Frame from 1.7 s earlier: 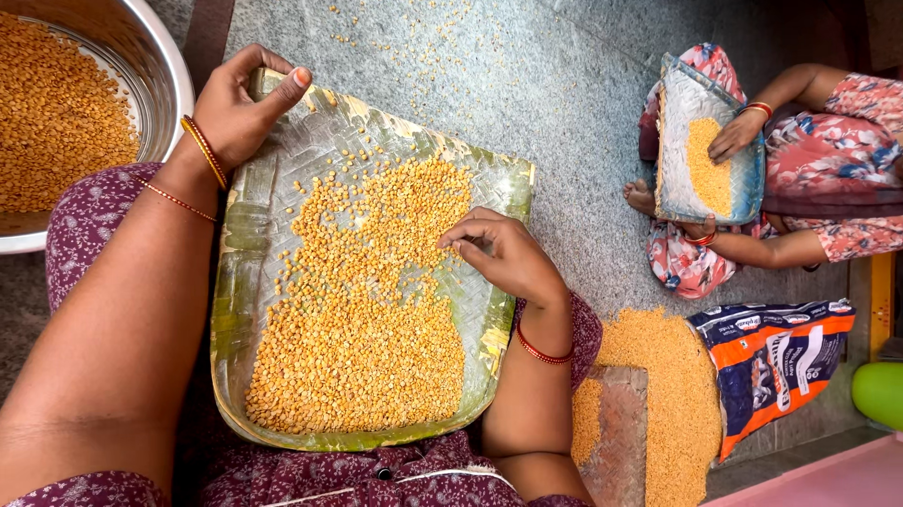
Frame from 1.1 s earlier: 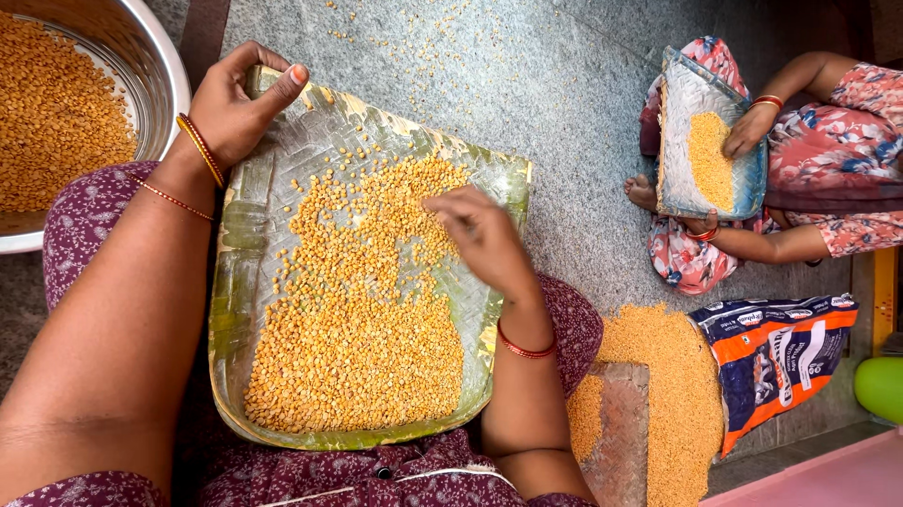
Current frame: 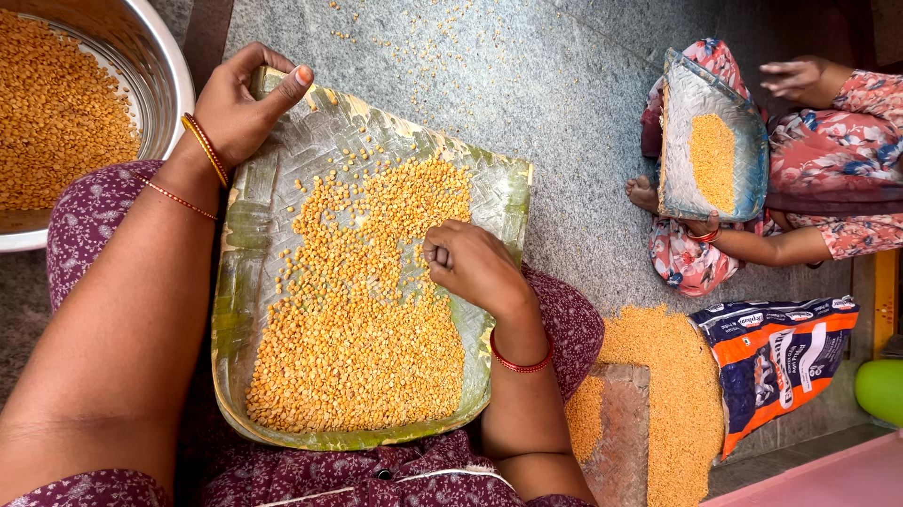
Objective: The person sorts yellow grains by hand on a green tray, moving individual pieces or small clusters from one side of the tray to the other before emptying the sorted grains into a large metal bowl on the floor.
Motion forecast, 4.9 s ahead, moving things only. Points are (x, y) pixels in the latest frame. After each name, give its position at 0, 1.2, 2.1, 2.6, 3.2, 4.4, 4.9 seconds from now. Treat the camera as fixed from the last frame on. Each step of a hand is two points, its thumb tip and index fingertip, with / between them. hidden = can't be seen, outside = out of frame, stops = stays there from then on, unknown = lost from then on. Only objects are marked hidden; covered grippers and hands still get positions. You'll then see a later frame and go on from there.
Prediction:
left hand: (310, 80)/(292, 80) (325, 78)/(310, 82) (327, 75)/(311, 79) (320, 79)/(305, 83) (321, 84)/(301, 85) (313, 81)/(295, 84) (309, 73)/(296, 84)
right hand: (438, 266)/(433, 261) (434, 205)/(438, 194) (429, 203)/(427, 192) (428, 204)/(430, 196) (388, 231)/(386, 223) (373, 295)/(357, 298) (479, 182)/(468, 154)

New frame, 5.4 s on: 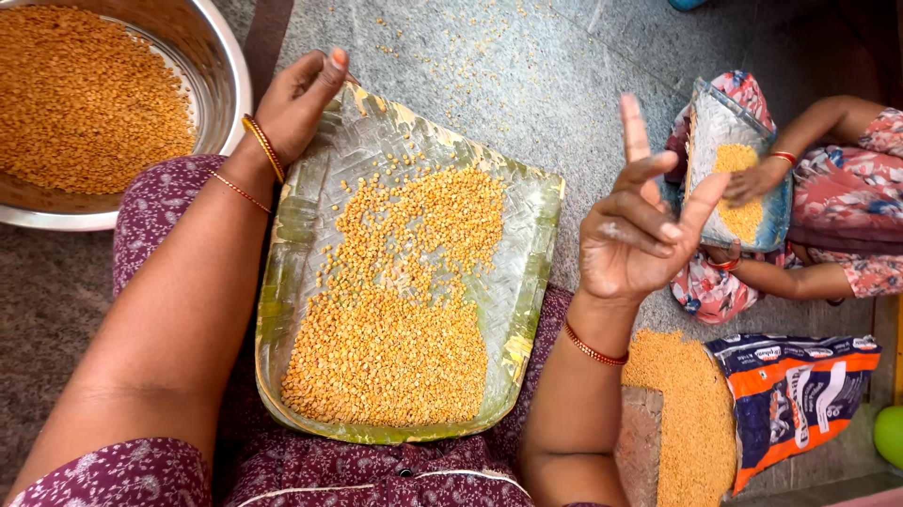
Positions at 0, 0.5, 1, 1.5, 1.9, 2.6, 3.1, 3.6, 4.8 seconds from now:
left hand: (341, 60)/(345, 83) (348, 70)/(340, 99) stops
right hand: (733, 197)/(672, 162) (417, 217)/(411, 204) (420, 215)/(417, 203) (405, 223)/(404, 210) (477, 174)/(477, 165) (470, 193)/(456, 191) (433, 209)/(431, 194) (430, 208)/(429, 200) (506, 153)/(505, 142)

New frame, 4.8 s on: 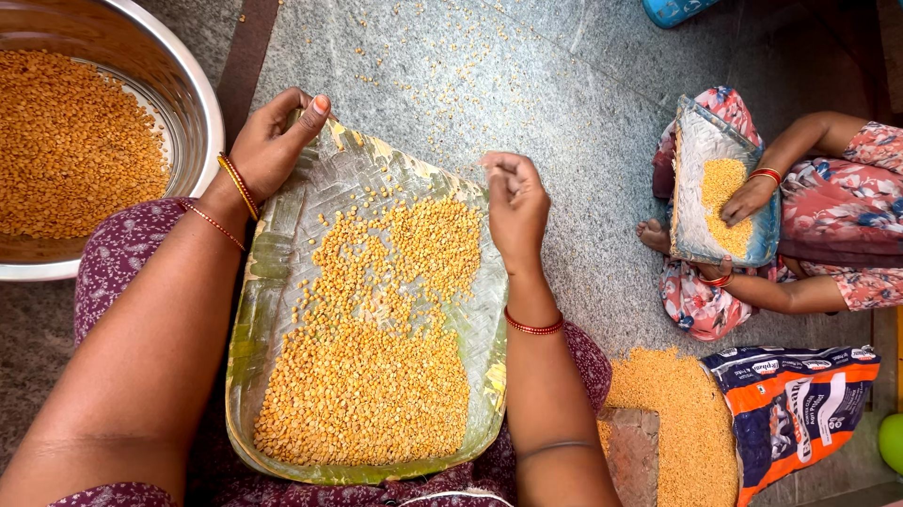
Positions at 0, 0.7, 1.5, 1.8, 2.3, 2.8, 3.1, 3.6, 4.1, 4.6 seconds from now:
left hand: (324, 104)/(320, 128) (323, 106)/(319, 128) (310, 102)/(303, 130) (310, 104)/(306, 130) (309, 101)/(306, 128) (310, 102)/(303, 131) (307, 103)/(301, 131) (307, 102)/(306, 127) stops
right hand: (488, 171)/(487, 160) (426, 219)/(422, 207) (482, 202)/(476, 192) (462, 211)/(456, 200) (463, 200)/(450, 184) (450, 210)/(446, 199) (460, 239)/(457, 235) (460, 231)/(449, 225) (472, 226)/(460, 218) (470, 225)/(453, 213)

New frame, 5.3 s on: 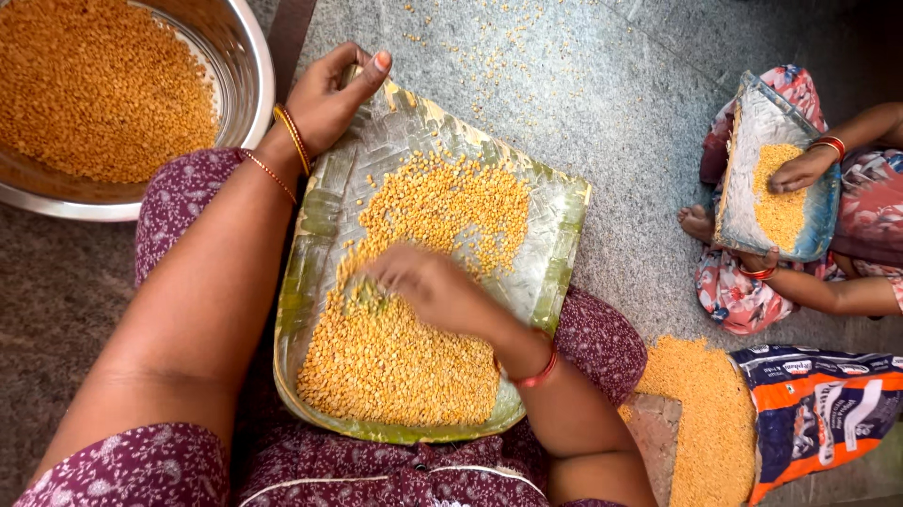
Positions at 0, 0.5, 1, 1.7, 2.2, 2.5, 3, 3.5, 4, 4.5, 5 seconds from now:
right hand: (394, 282)/(365, 277) (435, 330)/(406, 342) (474, 226)/(461, 213) (409, 243)/(407, 234) (553, 179)/(552, 159) (508, 207)/(502, 198) (452, 223)/(448, 216) (432, 226)/(429, 214) (544, 190)/(545, 181) (419, 296)/(411, 291) (396, 318)/(392, 308)

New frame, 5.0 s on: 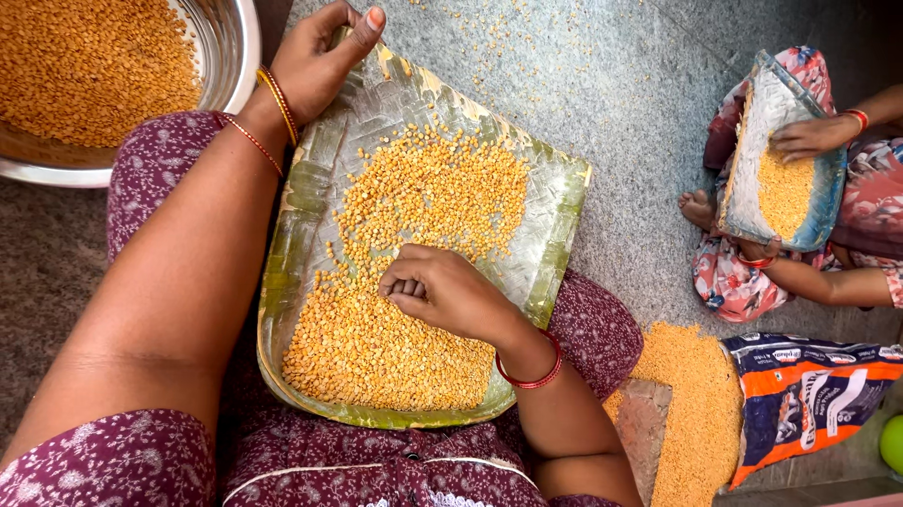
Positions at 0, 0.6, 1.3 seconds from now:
right hand: (392, 303)/(388, 292) (393, 304)/(391, 292) (495, 249)/(480, 244)

